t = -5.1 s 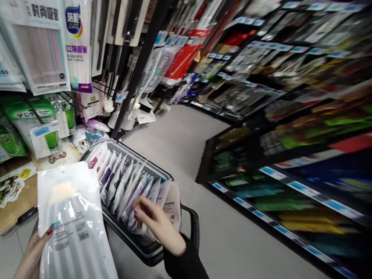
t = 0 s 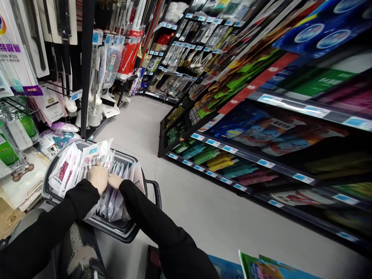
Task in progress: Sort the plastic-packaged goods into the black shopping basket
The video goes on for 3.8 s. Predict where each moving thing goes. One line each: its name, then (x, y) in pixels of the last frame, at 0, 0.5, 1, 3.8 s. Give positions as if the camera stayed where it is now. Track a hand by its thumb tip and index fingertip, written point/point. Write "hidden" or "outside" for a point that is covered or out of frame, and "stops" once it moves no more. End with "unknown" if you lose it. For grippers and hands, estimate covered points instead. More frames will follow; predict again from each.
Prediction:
bunch of white translucent plastic packets: (93, 164) (80, 180) (79, 184) hidden
left hand: (103, 174)/(101, 173) (90, 172)/(84, 172) (88, 172)/(83, 176) unknown

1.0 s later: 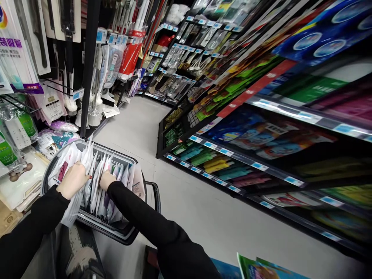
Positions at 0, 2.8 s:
right hand: (102, 182)/(106, 171) (104, 174)/(109, 167)

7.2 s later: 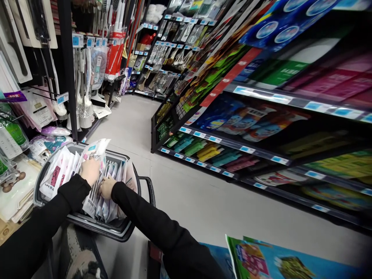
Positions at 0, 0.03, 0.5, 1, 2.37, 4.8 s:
bunch of white translucent plastic packets: (94, 170) (94, 170) (80, 172) (63, 172) outside (35, 226)
clear packet with dark striped contents: hidden hidden hidden hidden (73, 161) (62, 200)
left hand: (99, 169)/(95, 167) (100, 170)/(96, 168) (94, 164)/(85, 164) (72, 166)/(67, 175) outside (68, 180)/(66, 181)

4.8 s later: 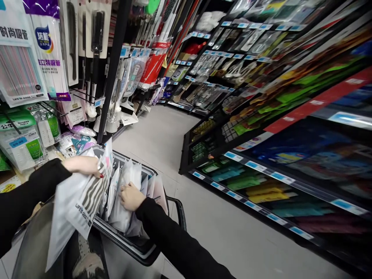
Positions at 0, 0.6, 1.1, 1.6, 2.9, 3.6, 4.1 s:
bunch of white translucent plastic packets: (67, 209) (104, 214) (73, 224) (64, 232) (36, 236) (42, 238) (48, 223)
clear packet with dark striped contents: (92, 194) (108, 222) hidden hidden hidden hidden hidden
white translucent packet with barcode: (125, 195) (128, 186) (133, 193) hidden hidden hidden hidden
left hand: (99, 177)/(97, 178) (138, 200)/(125, 193) (81, 204)/(88, 201) (68, 217)/(76, 212) (34, 240)/(44, 233) (38, 240)/(47, 234) (28, 239)/(34, 235)
right hand: (120, 200)/(121, 202) (128, 172)/(122, 176) (146, 170)/(144, 166) unknown

